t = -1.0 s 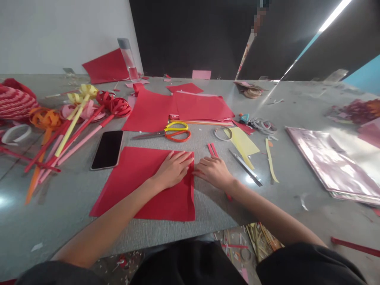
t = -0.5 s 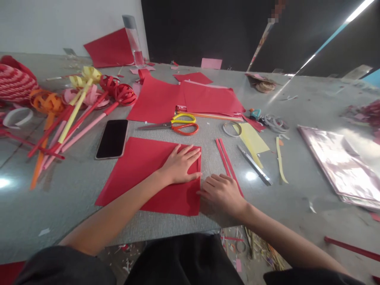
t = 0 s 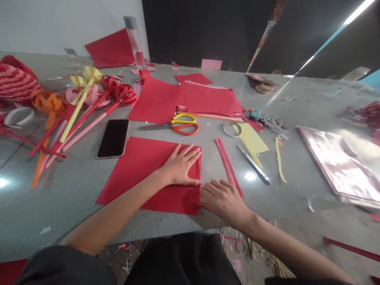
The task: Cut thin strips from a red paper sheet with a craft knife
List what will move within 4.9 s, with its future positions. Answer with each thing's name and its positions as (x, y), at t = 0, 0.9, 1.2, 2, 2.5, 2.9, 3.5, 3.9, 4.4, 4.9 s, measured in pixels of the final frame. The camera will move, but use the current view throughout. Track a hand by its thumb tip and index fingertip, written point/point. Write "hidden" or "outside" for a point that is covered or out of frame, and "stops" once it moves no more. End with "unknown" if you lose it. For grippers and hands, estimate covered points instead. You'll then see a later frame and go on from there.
silver craft knife: (255, 165) (255, 165) (255, 165) (263, 161) (221, 219) (219, 220) (221, 221) (224, 219) (223, 214) (223, 210)
left hand: (202, 183)/(202, 154) (203, 186)/(202, 153) (203, 181)/(200, 150) (203, 189)/(203, 165) (209, 191)/(202, 158) (211, 199)/(202, 157) stops
right hand: (199, 199)/(204, 198) (207, 212)/(209, 207) (250, 169)/(250, 164) (265, 171)/(264, 167) (241, 236)/(225, 222) (234, 241)/(221, 224) (235, 242)/(222, 224) (235, 239)/(223, 221) (232, 231)/(222, 215) (232, 226)/(221, 211)

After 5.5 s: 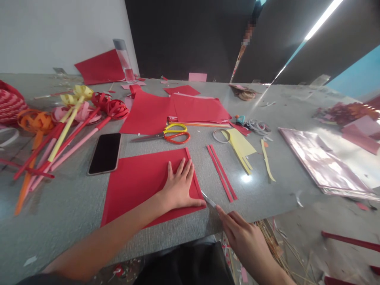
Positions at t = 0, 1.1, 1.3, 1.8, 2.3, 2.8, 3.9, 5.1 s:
silver craft knife: (214, 205) (209, 192) (208, 189) (203, 181) (200, 173) (195, 161) (209, 158) (241, 170)
thin red paper strip: hidden hidden hidden hidden hidden hidden (201, 175) (210, 166)
right hand: (225, 221)/(216, 208) (219, 202)/(210, 193) (217, 199)/(209, 190) (212, 192)/(204, 181) (208, 182)/(202, 173) (200, 167)/(196, 160) (200, 171)/(211, 152) (219, 192)/(215, 184)

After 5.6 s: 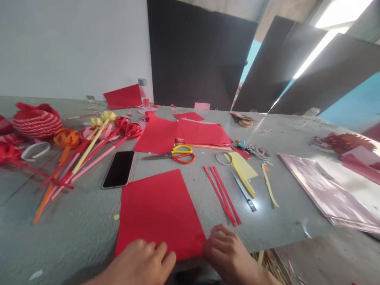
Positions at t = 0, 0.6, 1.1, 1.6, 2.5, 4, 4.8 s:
red paper sheet: (158, 212) (189, 137) (180, 174) (183, 174) (181, 174) (180, 175) (177, 177)
left hand: (149, 255)/(162, 257) (178, 140)/(183, 141) (176, 207)/(177, 210) (177, 209)/(176, 210) (174, 203)/(167, 209) (174, 203)/(166, 208) (170, 208)/(162, 215)
right hand: (209, 253)/(206, 263) (243, 152)/(239, 146) (209, 204)/(206, 204) (207, 205)/(204, 207) (198, 202)/(202, 204) (194, 201)/(203, 202) (202, 206)/(206, 202)

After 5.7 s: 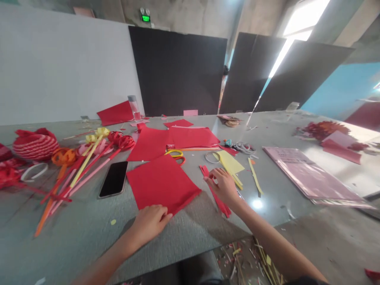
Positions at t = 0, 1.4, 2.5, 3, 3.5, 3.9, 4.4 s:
red paper sheet: (161, 184) (158, 215) stops
thin red paper strip: (213, 190) (201, 177) stops
left hand: (170, 214)/(164, 222) (189, 193)/(189, 184) (192, 195)/(190, 185) stops
right hand: (202, 181)/(205, 183) (195, 200)/(188, 191) (192, 204)/(189, 187) (191, 198)/(189, 182) (195, 206)/(192, 193) (193, 201)/(191, 189) (191, 196)/(191, 186)

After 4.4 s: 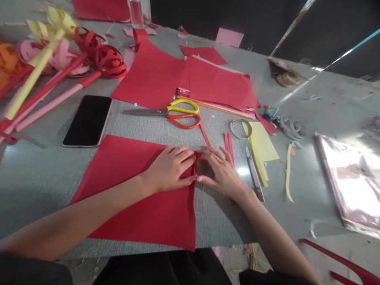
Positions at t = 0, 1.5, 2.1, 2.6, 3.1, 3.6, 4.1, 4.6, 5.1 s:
red paper sheet: (143, 187) (143, 187) (143, 188) (143, 186) (143, 186) (140, 185) (140, 177) stops
silver craft knife: (254, 174) (254, 174) (254, 174) (254, 174) (254, 174) (254, 174) (252, 166) (258, 195) (204, 235)
left hand: (198, 179)/(195, 161) (194, 171)/(197, 161) (194, 169)/(197, 161) (196, 185)/(197, 160) (196, 186)/(197, 160) (196, 184)/(196, 157) (192, 160)/(190, 141) (196, 196)/(196, 162) (197, 205)/(196, 166)
right hand: (194, 178)/(197, 162) (204, 235)/(190, 191) (201, 247)/(187, 201) (204, 262)/(187, 218) outside/(184, 245) (212, 257)/(201, 239) (253, 178)/(253, 170) (256, 208)/(254, 192) (222, 261)/(207, 236)

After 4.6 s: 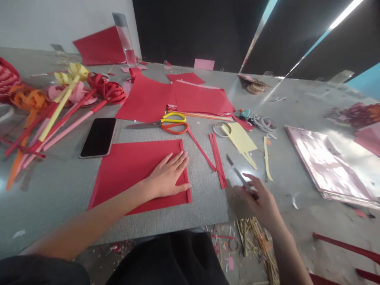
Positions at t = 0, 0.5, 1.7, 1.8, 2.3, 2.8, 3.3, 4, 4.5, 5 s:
silver craft knife: (242, 179) (202, 219) (205, 211) (205, 209) (200, 195) (199, 187) (197, 182) (193, 167) (190, 164) (190, 162)
right hand: (241, 188)/(239, 178) (219, 237)/(204, 219) (222, 232)/(208, 213) (221, 229)/(207, 210) (216, 213)/(205, 197) (212, 203)/(202, 187) (208, 196)/(200, 181) (200, 178)/(195, 165) (197, 171)/(192, 157) (199, 173)/(194, 160)

